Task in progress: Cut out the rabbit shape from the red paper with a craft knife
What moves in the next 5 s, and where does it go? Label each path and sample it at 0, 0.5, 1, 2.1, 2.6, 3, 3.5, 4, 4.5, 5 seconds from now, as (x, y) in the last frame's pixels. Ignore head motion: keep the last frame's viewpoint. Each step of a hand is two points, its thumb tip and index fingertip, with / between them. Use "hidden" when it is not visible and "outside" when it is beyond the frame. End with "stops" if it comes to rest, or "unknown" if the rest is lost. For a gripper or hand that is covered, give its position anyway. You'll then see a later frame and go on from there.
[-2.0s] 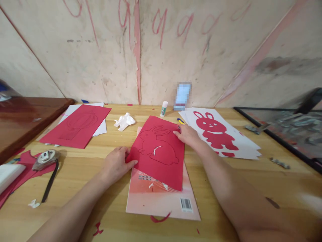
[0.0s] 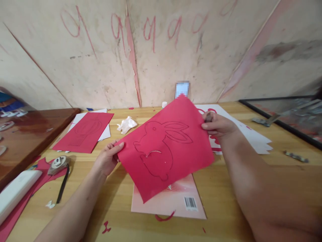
red paper with rabbit outline: (165, 145) (181, 184) (172, 177) (171, 169) (167, 170) (168, 171) (164, 172) (164, 171) stops
silver craft knife: (209, 119) (206, 124) hidden (188, 134) (201, 145) (199, 137) (182, 144) (165, 151) stops
left hand: (126, 145)/(123, 147) (138, 153)/(136, 154) (138, 151)/(134, 153) (145, 167)/(147, 158) (140, 166)/(140, 152) (141, 169)/(148, 161) (135, 174)/(148, 163) (136, 174)/(148, 165) (136, 175)/(147, 164) (139, 171)/(147, 163)
right hand: (201, 127)/(206, 125) (200, 132)/(201, 134) unknown

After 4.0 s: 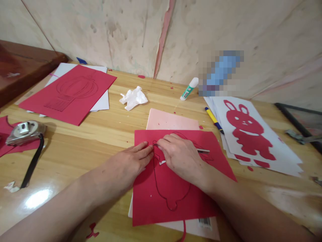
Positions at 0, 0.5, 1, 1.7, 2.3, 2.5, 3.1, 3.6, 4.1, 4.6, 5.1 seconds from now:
silver craft knife: (182, 147) (182, 147) (184, 147) (185, 149) (186, 150) (186, 151) (187, 152) (188, 153) (189, 153) (189, 152) (187, 150)
left hand: (138, 168)/(155, 159) (137, 168)/(155, 158) (143, 165)/(155, 156) (145, 164)/(154, 154) (145, 164)/(154, 155) (148, 164)/(155, 155) (152, 168)/(156, 154) stops
right hand: (163, 146)/(161, 151) (165, 145)/(161, 151) (165, 149)/(159, 151) (167, 149)/(161, 151) (168, 150)/(162, 151) (168, 150)/(161, 150) (167, 150)/(161, 151) (169, 151)/(163, 151) (173, 152)/(163, 152) (173, 153)/(164, 153) (170, 147)/(165, 151)

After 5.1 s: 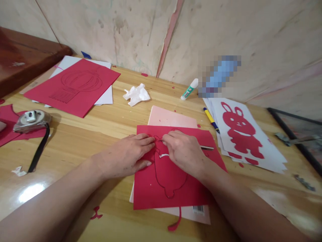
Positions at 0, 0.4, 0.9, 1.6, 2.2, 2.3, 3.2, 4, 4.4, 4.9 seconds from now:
red paper with rabbit outline: (177, 165) (177, 165) (177, 167) (181, 151) (179, 150) stops
silver craft knife: (186, 145) (184, 143) (191, 133) (194, 119) (182, 125) (181, 126) (181, 125) (182, 126) (182, 127) (183, 132)
left hand: (150, 162)/(157, 146) (148, 162)/(156, 147) (147, 162)/(156, 148) (150, 153)/(158, 140) (152, 142)/(158, 132) stops
right hand: (170, 142)/(165, 145) (165, 139)/(162, 143) (174, 126)/(171, 126) (179, 118)/(176, 117) (164, 123)/(162, 125) (164, 124)/(162, 127) (165, 124)/(161, 128) (163, 124)/(159, 127) (164, 125)/(160, 127) (165, 128)/(161, 128)

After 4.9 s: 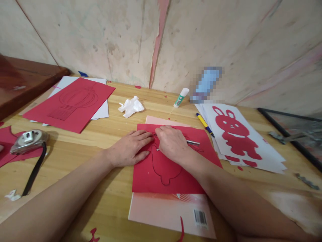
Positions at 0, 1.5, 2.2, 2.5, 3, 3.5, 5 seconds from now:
silver craft knife: (178, 139) (180, 142) (179, 144) (179, 144) (179, 145) (180, 146) (182, 144)

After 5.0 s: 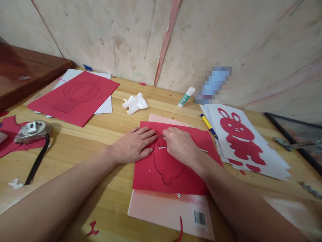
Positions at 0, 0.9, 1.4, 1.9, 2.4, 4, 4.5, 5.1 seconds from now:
red paper with rabbit outline: (175, 157) (176, 157) (176, 157) (176, 157) (176, 157) (183, 160) (176, 159) (174, 153)
silver craft knife: (185, 144) (184, 132) (183, 132) (183, 131) (182, 131) (179, 153) (198, 131) (199, 131)
left hand: (153, 149)/(158, 138) (153, 149)/(159, 139) (153, 150)/(159, 138) (153, 149)/(159, 138) (153, 149)/(158, 138) (170, 147)/(170, 127) (149, 129)/(148, 121) (148, 125)/(140, 127)
right hand: (167, 137)/(163, 138) (168, 134)/(164, 137) (169, 135)/(163, 138) (166, 135)/(161, 137) (166, 136)/(161, 138) (161, 162)/(154, 164) (183, 132)/(176, 133) (181, 131)/(177, 133)

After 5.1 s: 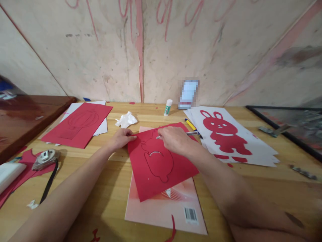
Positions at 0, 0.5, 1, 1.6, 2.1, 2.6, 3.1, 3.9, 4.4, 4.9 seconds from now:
red paper with rabbit outline: (162, 158) (161, 152) (163, 155) (166, 156) (155, 148) (162, 144) (160, 143) (158, 143) stops
silver craft knife: (179, 135) (178, 136) (172, 139) (165, 146) (169, 142) (168, 147) (167, 155) (166, 158) (166, 157) (168, 160)
left hand: (137, 138)/(132, 140) (134, 140)/(128, 143) (138, 152)/(134, 153) (138, 159)/(129, 166) (129, 153)/(123, 163) (139, 159)/(133, 167) (142, 172)/(147, 163) stops
right hand: (164, 138)/(163, 140) (160, 138)/(161, 140) (160, 141)/(158, 143) (151, 148)/(151, 149) (155, 140)/(155, 143) (153, 145)/(152, 148) (153, 155)/(151, 157) stops

